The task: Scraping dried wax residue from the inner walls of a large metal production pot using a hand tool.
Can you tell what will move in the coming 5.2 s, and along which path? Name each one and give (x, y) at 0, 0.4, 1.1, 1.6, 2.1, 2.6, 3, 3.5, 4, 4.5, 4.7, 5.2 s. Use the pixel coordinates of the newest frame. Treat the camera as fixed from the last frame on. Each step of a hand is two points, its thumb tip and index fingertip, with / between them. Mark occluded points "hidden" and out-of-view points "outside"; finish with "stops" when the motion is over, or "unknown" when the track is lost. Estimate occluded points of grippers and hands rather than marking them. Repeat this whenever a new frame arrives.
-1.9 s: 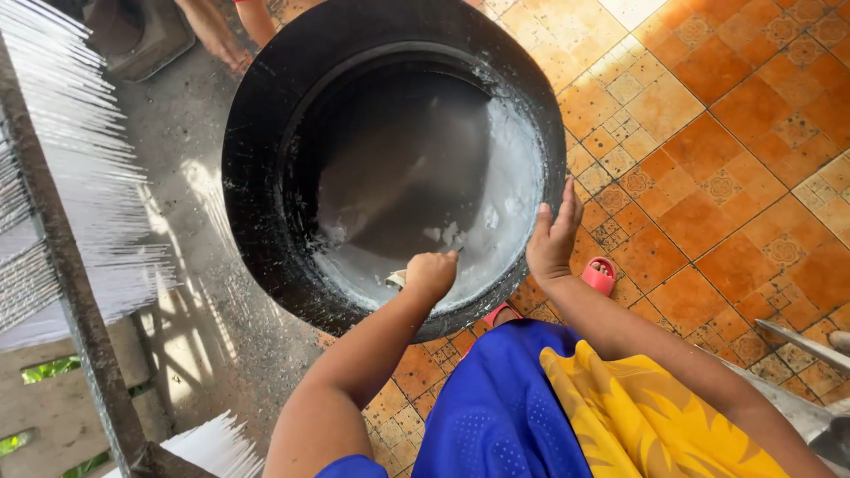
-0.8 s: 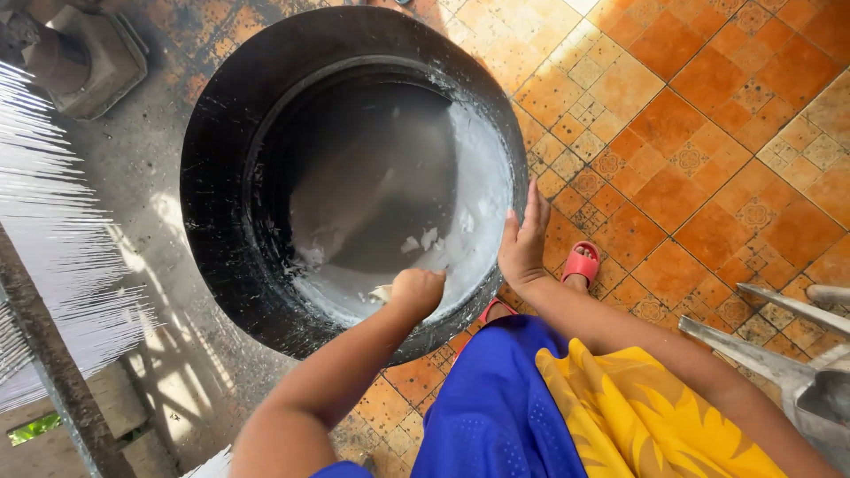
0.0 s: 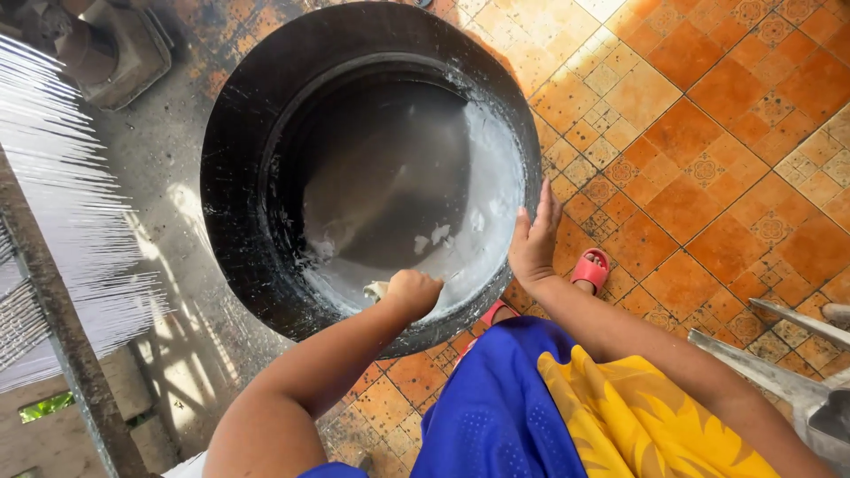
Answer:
black-handled scraping knife with a pale rag: (397, 289) (413, 291) (401, 291) (403, 292) (447, 218) (492, 152) (500, 124) (502, 160) (502, 143) (500, 149) (498, 160) (497, 161)
left hand: (429, 290)/(432, 289) (441, 286)/(440, 286) (429, 288)/(428, 290) (414, 281)/(410, 279) (440, 203)/(438, 202) (508, 162)/(477, 138) (502, 112)/(491, 110) (498, 151)/(492, 145) (501, 138)/(493, 134) (499, 133)/(491, 135) (497, 158)/(491, 153) (500, 152)/(494, 150)
right hand: (523, 208)/(547, 176) (525, 209)/(548, 176) (529, 205)/(548, 174) (539, 204)/(549, 176) (564, 202)/(558, 178) (682, 121)/(661, 115) (619, 120)/(601, 107) (550, 129)/(540, 109) (547, 133)/(536, 113) (547, 136)/(536, 113) stops

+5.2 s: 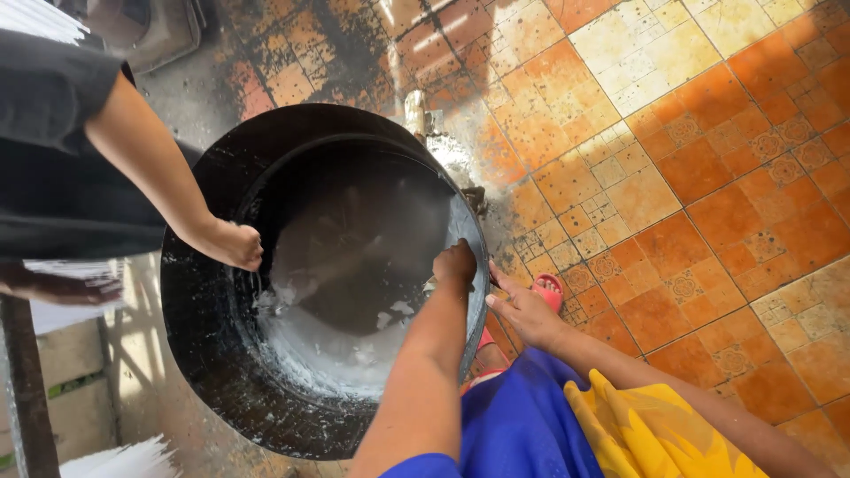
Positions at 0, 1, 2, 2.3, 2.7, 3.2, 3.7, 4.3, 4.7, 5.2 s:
black-handled scraping knife with a pale rag: (460, 263) (457, 278) (433, 312) (441, 308) (439, 309) (439, 307) (429, 327) (424, 328) (433, 314) (430, 319)
left hand: (463, 256)/(460, 250) (460, 268)/(459, 265) (434, 312)/(436, 303) (446, 303)/(449, 296) (440, 304)/(444, 298) (453, 295)/(457, 294) (440, 322)/(443, 317) (424, 328)/(428, 320) (447, 305)/(450, 303) (451, 308)/(454, 305)
right hand: (487, 297)/(488, 263) (547, 320)/(545, 287) (558, 313)/(555, 282) (557, 311)/(556, 280) (558, 313)/(556, 284) (552, 317)/(548, 287) (560, 325)/(559, 296) (565, 327)/(564, 299) (567, 329)/(566, 301) (575, 332)/(576, 305)

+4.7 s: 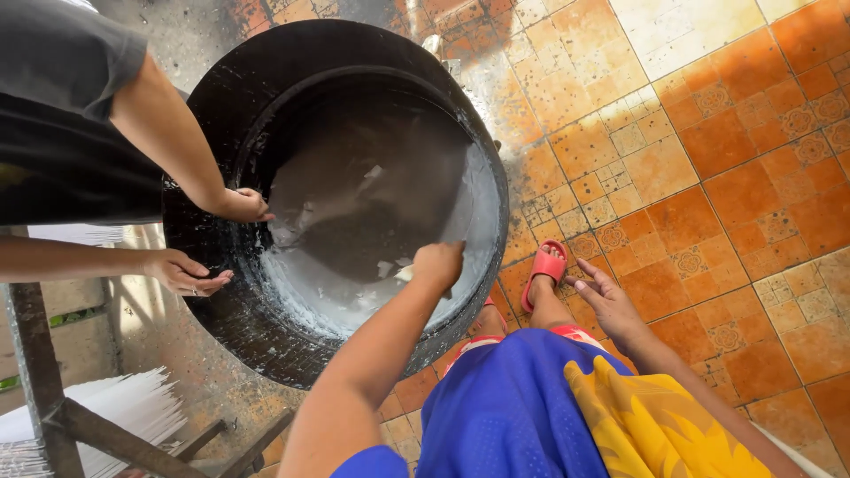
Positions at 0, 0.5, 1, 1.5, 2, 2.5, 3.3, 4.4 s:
black-handled scraping knife with a pale rag: (440, 266) (435, 272) (418, 294) (410, 298) (413, 297) (388, 312) (376, 322) (367, 325)
left hand: (455, 257)/(458, 255) (458, 262)/(461, 259) (438, 288)/(435, 283) (417, 294)/(419, 292) (436, 289)/(438, 286) (405, 313)/(411, 307) (406, 319)/(407, 319) (396, 322)/(398, 320)
right hand: (578, 285)/(579, 257) (586, 288)/(588, 262) (581, 278)/(582, 253) (508, 286)/(513, 235) (487, 311)/(489, 254) (447, 250)/(434, 218) (452, 247)/(439, 225) (453, 246)/(436, 229)

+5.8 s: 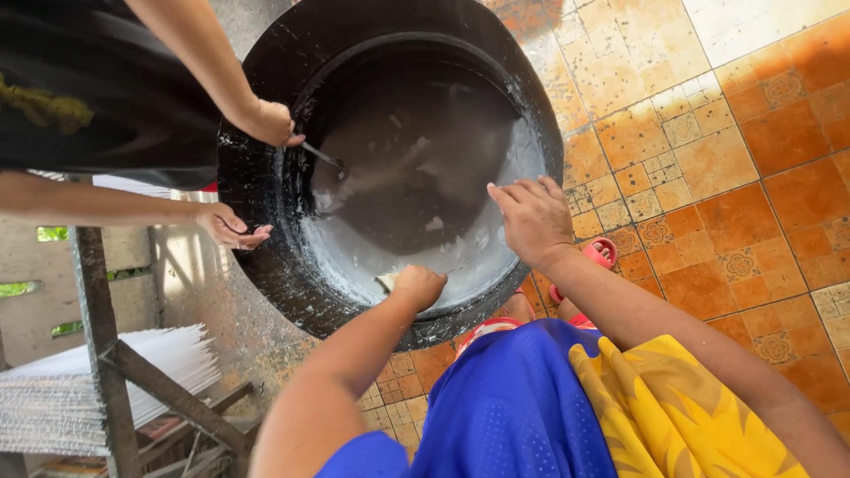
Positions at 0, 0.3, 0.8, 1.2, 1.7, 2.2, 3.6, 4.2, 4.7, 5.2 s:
black-handled scraping knife with a pale rag: (402, 283) (374, 294) (391, 304) (423, 298) (386, 305) (417, 303) (417, 302) (392, 292) (369, 297) (386, 285)
left hand: (433, 283)/(436, 283) (373, 293)/(371, 292) (400, 287)/(401, 293) (418, 275)/(419, 289) (386, 292)/(378, 301) (403, 284)/(405, 295) (407, 280)/(404, 291) (381, 274)/(383, 285) (366, 289)/(360, 298) (374, 269)/(377, 280)
right hand: (506, 205)/(492, 191) (504, 209)/(491, 192) (503, 209)/(492, 193) (501, 214)/(489, 196) (505, 191)/(490, 158) (503, 161)/(489, 144) (508, 151)/(497, 136) stops

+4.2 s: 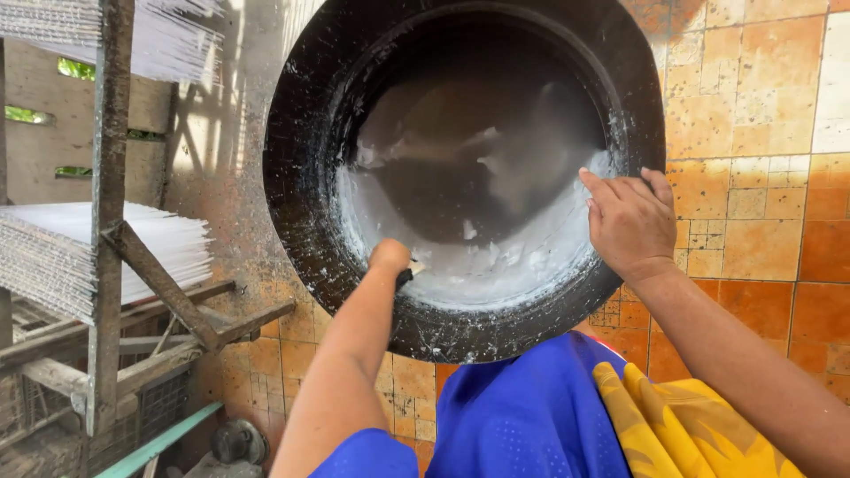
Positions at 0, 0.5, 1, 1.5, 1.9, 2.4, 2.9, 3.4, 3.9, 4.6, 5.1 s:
black-handled scraping knife with a pale rag: (406, 272) (384, 274) (404, 266) (375, 262) (397, 262) (363, 255) (388, 249) (361, 248) (324, 211) (302, 159) (362, 253)
left hand: (402, 252)/(400, 261) (385, 267)/(375, 271) (398, 246)/(396, 257) (369, 258)/(363, 257) (385, 244)/(389, 246) (350, 246)/(365, 248) (379, 227)/(382, 242) (355, 237)/(351, 239) (329, 194)/(333, 205) (326, 139)/(335, 139) (350, 242)/(351, 241)

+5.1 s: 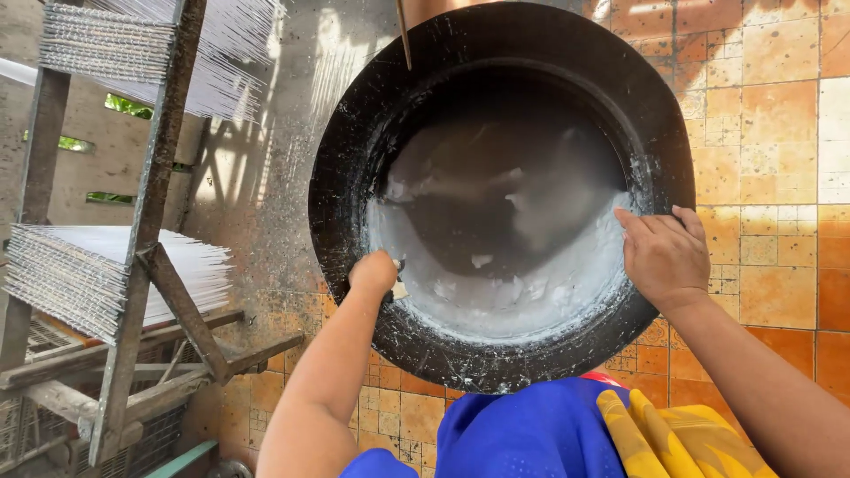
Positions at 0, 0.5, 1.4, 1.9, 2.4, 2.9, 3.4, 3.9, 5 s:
black-handled scraping knife with a pale rag: (394, 280) (394, 268) (396, 267) (408, 269) (480, 316) (534, 306) (546, 303) (564, 297) (572, 287)
left hand: (385, 269)/(384, 268) (384, 255)/(384, 254) (394, 254)/(384, 256) (403, 244)/(397, 245) (482, 311)/(479, 308) (563, 304)/(562, 302) (553, 306)/(554, 304) (581, 288)/(579, 279) (595, 283)/(592, 275)
right hand: (633, 235)/(620, 213) (634, 234)/(618, 211) (630, 234)/(620, 217) (638, 234)/(622, 213) (683, 229)/(684, 200) (711, 224)/(712, 200) stops

